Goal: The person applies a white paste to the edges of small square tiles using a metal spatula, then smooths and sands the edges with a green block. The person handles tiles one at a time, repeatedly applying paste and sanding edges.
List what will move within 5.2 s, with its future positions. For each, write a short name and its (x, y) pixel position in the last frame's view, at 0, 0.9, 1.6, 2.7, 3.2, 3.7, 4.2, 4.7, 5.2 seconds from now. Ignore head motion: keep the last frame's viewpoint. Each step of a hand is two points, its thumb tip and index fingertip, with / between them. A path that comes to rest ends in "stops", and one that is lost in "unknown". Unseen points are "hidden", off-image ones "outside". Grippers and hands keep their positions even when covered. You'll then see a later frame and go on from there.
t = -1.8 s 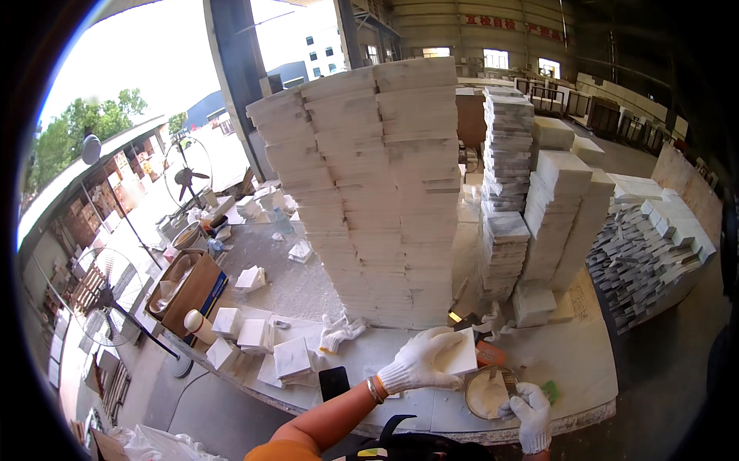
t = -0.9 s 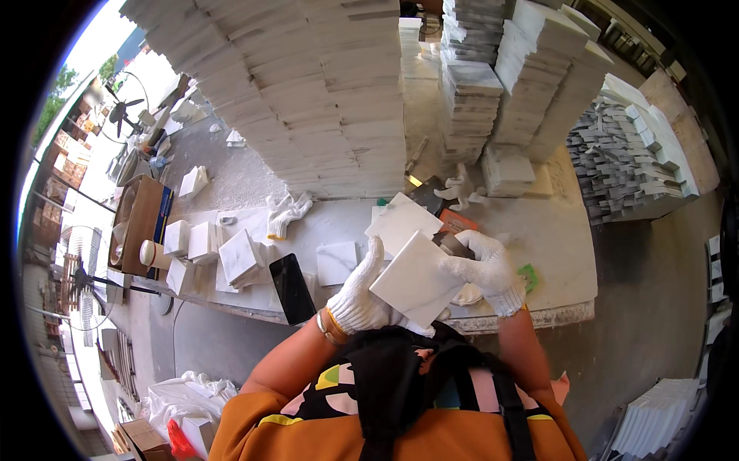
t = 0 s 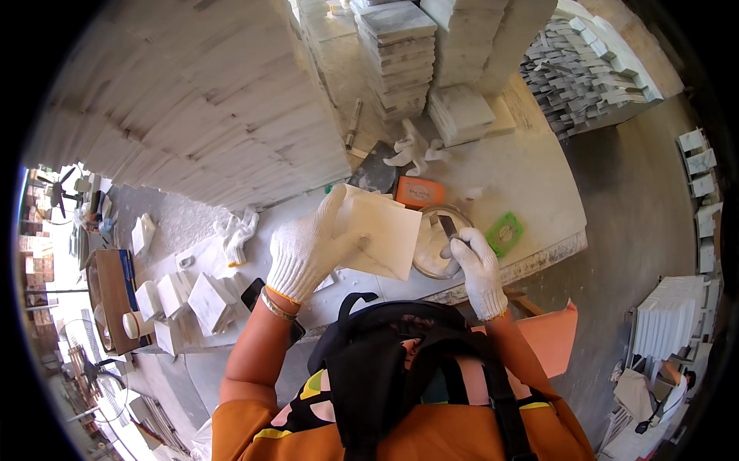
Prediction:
square white veined marble tile: (379, 237) (386, 240) (388, 240) (377, 240) (387, 241) (389, 241) (388, 239) (375, 220) (388, 233)
thin metal spatula: (450, 230) (464, 255) hidden hidden hidden hidden hidden hidden hidden
green sanding block: (503, 234) (497, 233) (439, 236) (408, 244) (432, 204) (434, 228) (456, 219) (452, 230) (430, 225)
left hand: (364, 244)/(333, 193) (383, 283)/(400, 213) (385, 276)/(398, 209) (393, 269)/(399, 209) (392, 272)/(399, 209) (391, 273)/(399, 209) (376, 268)/(401, 210) (386, 250)/(376, 195) (389, 268)/(400, 210)
right hand: (455, 244)/(450, 244) (496, 224)/(515, 207) (436, 248)/(457, 197) (408, 256)/(420, 208) (425, 216)/(443, 171) (426, 234)/(446, 188) (452, 220)/(462, 185) (460, 232)/(453, 195) (427, 231)/(431, 187)

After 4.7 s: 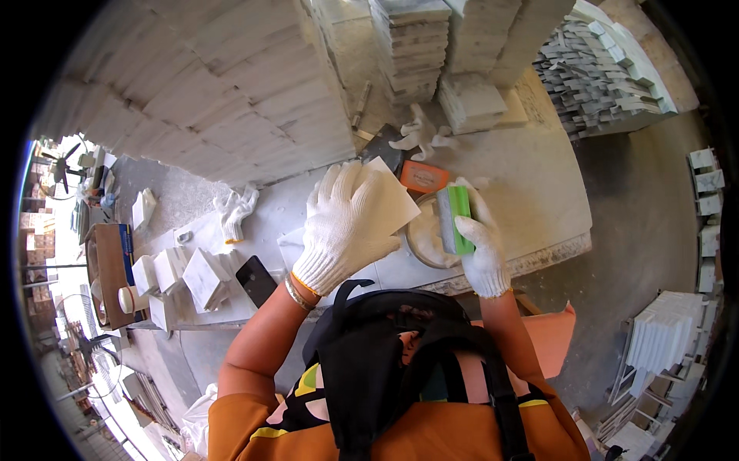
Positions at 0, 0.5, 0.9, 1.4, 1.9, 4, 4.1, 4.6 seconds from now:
square white veined marble tile: (376, 203) (389, 217) (389, 217) (389, 219) (384, 219) (481, 208) (489, 210) (489, 226)
green sanding block: (456, 219) (433, 212) (433, 210) (437, 226) (423, 234) (530, 223) stops
left hand: (386, 235)/(380, 177) (388, 253)/(403, 194) (390, 252)/(403, 194) (388, 254)/(401, 197) (386, 248)/(398, 197) (446, 217)/(408, 143) (405, 198)/(365, 142) (450, 221)/(458, 197)
right hand: (464, 221)/(459, 184) (430, 218)/(437, 174) (429, 220)/(436, 175) (433, 231)/(440, 187) (421, 250)/(433, 193) (502, 234)/(490, 221) (510, 238)/(498, 222) (507, 256)/(495, 232)

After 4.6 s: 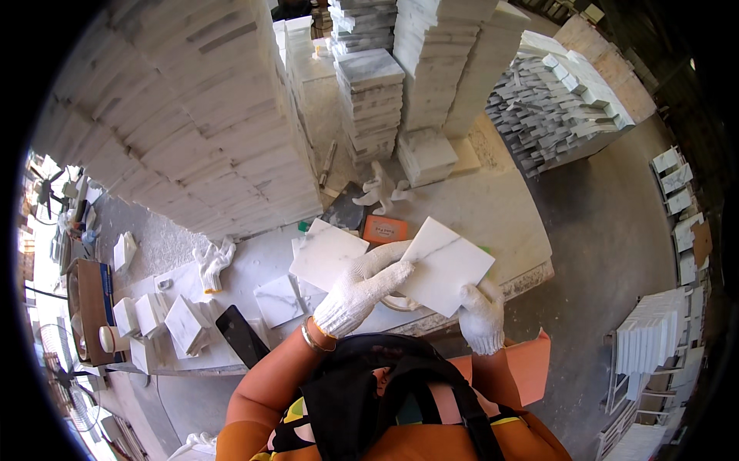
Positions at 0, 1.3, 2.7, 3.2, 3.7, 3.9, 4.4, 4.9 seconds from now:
square white veined marble tile: (443, 266) (427, 299) (388, 305) stops
left hand: (405, 264)/(413, 244) (413, 301)/(419, 288) (378, 299)/(382, 294) stops
right hand: (463, 291)/(452, 271) (453, 294)/(448, 279) (446, 285)/(442, 279) (445, 283)/(440, 277) (450, 290)/(446, 281) (450, 291)/(448, 280) (452, 289)/(451, 278) (449, 294)/(445, 284)

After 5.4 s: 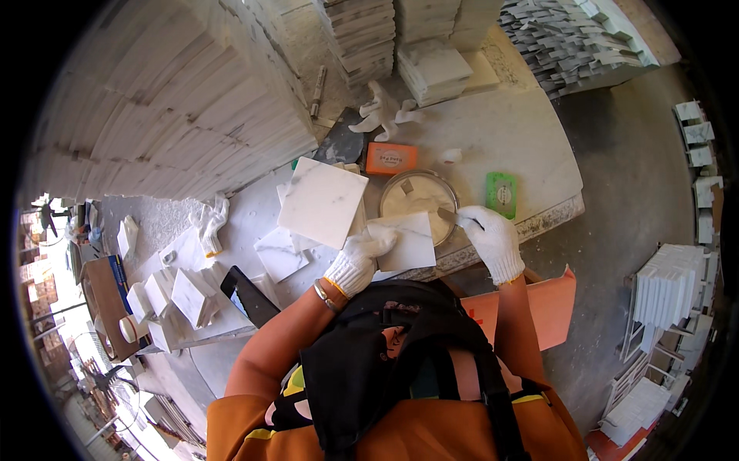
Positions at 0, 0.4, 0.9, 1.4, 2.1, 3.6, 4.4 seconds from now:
small white glue bottle: (451, 154) (451, 154) (464, 164) (477, 224) (472, 226) (450, 155) (450, 153)
right hand: (466, 218)/(467, 210) (461, 171)/(475, 150) (460, 176)/(463, 160) (475, 237)/(477, 212) (469, 239)/(470, 216) (452, 164)/(457, 148) (466, 210)/(465, 201)

